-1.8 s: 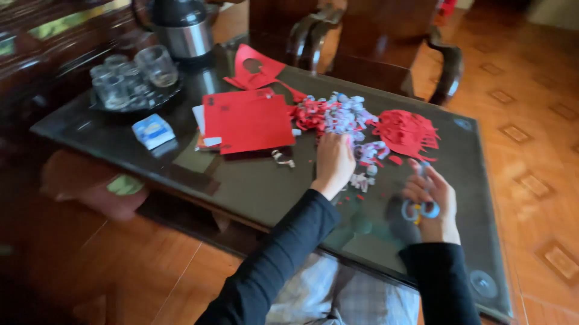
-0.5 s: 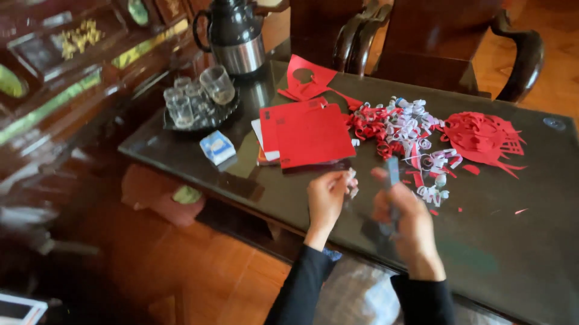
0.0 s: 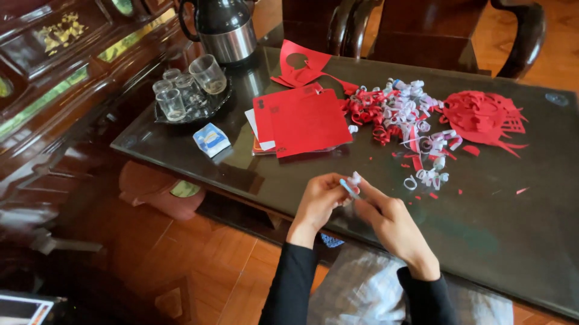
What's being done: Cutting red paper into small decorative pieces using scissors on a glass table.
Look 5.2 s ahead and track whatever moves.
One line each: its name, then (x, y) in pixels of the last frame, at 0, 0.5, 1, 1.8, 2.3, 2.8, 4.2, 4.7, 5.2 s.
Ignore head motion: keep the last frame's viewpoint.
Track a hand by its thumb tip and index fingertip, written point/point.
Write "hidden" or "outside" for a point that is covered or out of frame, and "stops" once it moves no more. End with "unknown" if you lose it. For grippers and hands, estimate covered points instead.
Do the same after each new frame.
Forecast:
blue-handled scissors: (353, 192) (363, 197) (388, 144) (386, 143) (382, 145) (384, 144) (374, 148) (382, 145) (375, 147)
curled white paper strip: (354, 181) (351, 182) (375, 123) (349, 107) (365, 117) (364, 116) (357, 123) (365, 126) (360, 122)
left hand: (354, 185)/(355, 183) (347, 193)/(351, 191) (376, 121)/(376, 120) (357, 108)/(359, 110) (371, 117)/(371, 122) (369, 114)/(366, 123) (364, 122)/(360, 122) (364, 123)/(366, 116) (360, 121)/(363, 117)
right hand: (359, 205)/(353, 182) (366, 199)/(351, 180) (385, 127)/(378, 115) (386, 129)/(380, 113) (381, 126)/(370, 117) (383, 125)/(380, 114) (371, 133)/(370, 115) (381, 126)/(376, 112) (371, 131)/(367, 115)

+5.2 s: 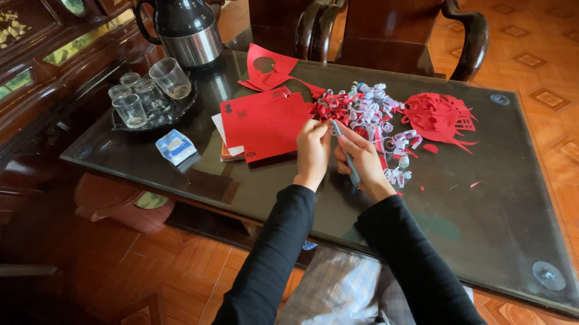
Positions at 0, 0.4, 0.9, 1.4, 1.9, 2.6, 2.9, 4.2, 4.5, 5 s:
blue-handled scissors: (346, 152) (344, 154) (356, 148) (361, 147) (361, 143) (352, 149) (347, 151) (346, 149) (345, 150) (348, 142)
curled white paper strip: (330, 127) (323, 123) (325, 123) (321, 122) (322, 132) (322, 121) (320, 120) (331, 118) (335, 128) (334, 125)
left hand: (329, 127)/(333, 122) (326, 126)/(329, 120) (321, 121)/(321, 115) (313, 122)/(311, 113) (321, 118)/(322, 111) (328, 121)/(329, 118) (323, 120)/(325, 125) (325, 115)/(325, 122) (336, 122)/(332, 130) (340, 123)/(335, 133)
right hand: (341, 137)/(336, 120) (337, 139)/(331, 123) (355, 131)/(354, 115) (363, 130)/(365, 114) (363, 130)/(365, 111) (351, 133)/(351, 115) (345, 135)/(339, 119) (345, 136)/(343, 121) (343, 135)/(345, 114) (348, 134)/(346, 125)

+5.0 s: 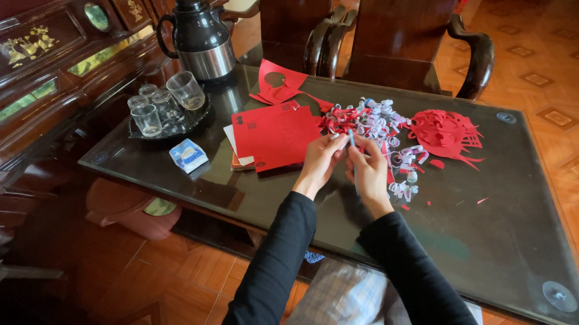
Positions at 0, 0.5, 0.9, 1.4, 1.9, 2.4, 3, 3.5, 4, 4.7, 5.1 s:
blue-handled scissors: (353, 153) (373, 159) (371, 168) (381, 161) (365, 156) (375, 205) (364, 165) (351, 182) (401, 138) (433, 133) (399, 129)
curled white paper strip: (340, 136) (328, 131) (342, 150) stops
red paper with a round cut-out: (280, 81) (280, 81) (280, 81) (280, 81) (280, 81) (282, 92) (282, 58) (333, 151) (359, 152) (368, 115) (354, 108)
left hand: (346, 135)/(341, 145) (331, 131)/(326, 142) (335, 156)/(328, 136) (318, 147)/(307, 148) (248, 88)/(245, 88) (257, 94)/(253, 95) (255, 30)/(257, 31) (339, 180)/(337, 180) (322, 139)/(309, 119) (322, 120)/(315, 120) (329, 124)/(330, 123)
right hand: (354, 146)/(351, 137) (375, 144)/(377, 136) (377, 141)/(377, 138) (386, 144)/(381, 145) (370, 138)/(360, 142) (377, 189)/(356, 176) (363, 154)/(343, 154) (354, 159)/(344, 166) (396, 141)/(375, 158) (414, 137)/(439, 123) (391, 137)/(397, 122)

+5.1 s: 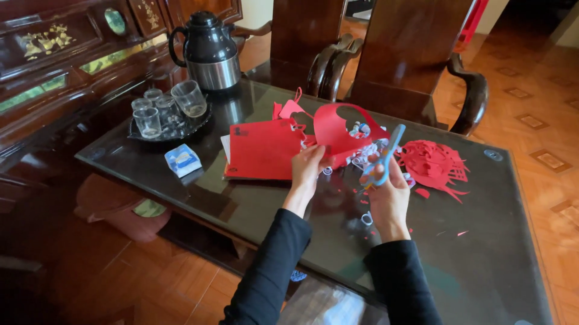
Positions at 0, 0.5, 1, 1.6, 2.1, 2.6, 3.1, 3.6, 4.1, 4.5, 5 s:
blue-handled scissors: (386, 158) (392, 164) (362, 167) (395, 167) (402, 166) (376, 173) (405, 168) (403, 166) (356, 185) (342, 183) (345, 183)
red paper with a round cut-out: (346, 134) (326, 120) (342, 121) (350, 148) (327, 152) (345, 151) (359, 159) (336, 140) (323, 150) (324, 148) (328, 151)
left hand: (323, 146)/(324, 145) (323, 147)/(321, 149) (323, 148)/(325, 149) (325, 143)/(326, 153) (304, 139)/(300, 137) (319, 141)/(318, 139) (330, 150)/(328, 153) (329, 149)/(328, 145) (321, 148)/(319, 146) (329, 149)/(326, 156) (339, 149)/(332, 152)
right hand: (378, 165)/(385, 151) (391, 163)/(387, 157) (348, 172)/(347, 177) (371, 173)/(381, 166) (379, 166)/(389, 159) (360, 169)/(359, 175) (381, 171)/(388, 169) (383, 165)/(397, 155) (335, 185)/(335, 180) (319, 194)/(323, 188) (321, 191)/(329, 191)

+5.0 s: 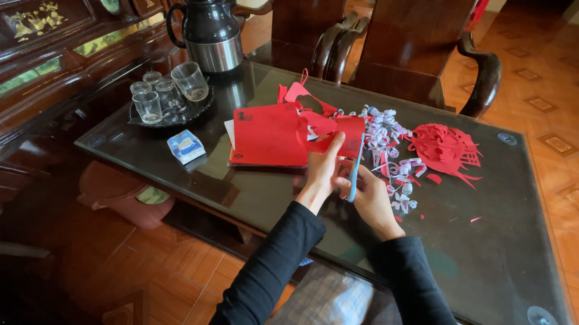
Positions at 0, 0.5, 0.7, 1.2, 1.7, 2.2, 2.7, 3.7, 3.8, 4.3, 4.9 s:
blue-handled scissors: (356, 168) (357, 168) (357, 168) (358, 167) (357, 168) (365, 166) (367, 165) (374, 163) (375, 164) (375, 163) (380, 163)
red paper with a round cut-out: (337, 135) (338, 134) (338, 134) (337, 133) (339, 134) (350, 138) (351, 140) (364, 135) (365, 135) (366, 132) (369, 136)
left hand: (350, 132)/(341, 135) (347, 132)/(338, 136) (346, 130)/(338, 136) (344, 135)/(336, 138) (343, 137)/(335, 144) (355, 140)/(347, 147) (358, 141)/(350, 150) (365, 148)/(357, 153) stops
right hand: (332, 177)/(339, 177) (333, 178)/(340, 178) (333, 176)/(341, 178) (334, 177)/(343, 181) (334, 180)/(343, 168) (341, 175)/(346, 181) (344, 172)/(349, 182) (349, 169)/(355, 182) (348, 168)/(355, 181) (350, 168)/(355, 182) (360, 167)/(360, 180)

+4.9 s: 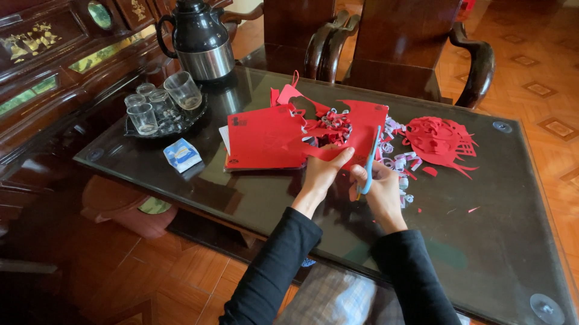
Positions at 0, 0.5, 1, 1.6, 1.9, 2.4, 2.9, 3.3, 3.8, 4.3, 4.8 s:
blue-handled scissors: (371, 161) (374, 160) (374, 160) (380, 158) (380, 158) (384, 157) (384, 157) (388, 155) (393, 155) stops
red paper with a round cut-out: (359, 135) (362, 134) (364, 126) (367, 135) (366, 134) (370, 140) (371, 138) (370, 144) (372, 147) stops
left hand: (355, 150)/(347, 153) (355, 157)/(347, 160) (356, 159)/(348, 161) (364, 165)/(356, 167) (361, 166)/(355, 166) (361, 171)/(357, 172) (363, 170)/(358, 172) (361, 176)/(354, 177) (361, 179)/(355, 179) (360, 179)/(352, 181) (360, 181)/(350, 184)
right hand: (351, 166)/(352, 179) (351, 163)/(354, 174) (350, 164)/(355, 176) (357, 162)/(359, 170) (357, 161)/(358, 171) (362, 158)/(363, 168) (360, 157)/(362, 169) (368, 158)/(370, 169) (371, 156)/(372, 167) stops

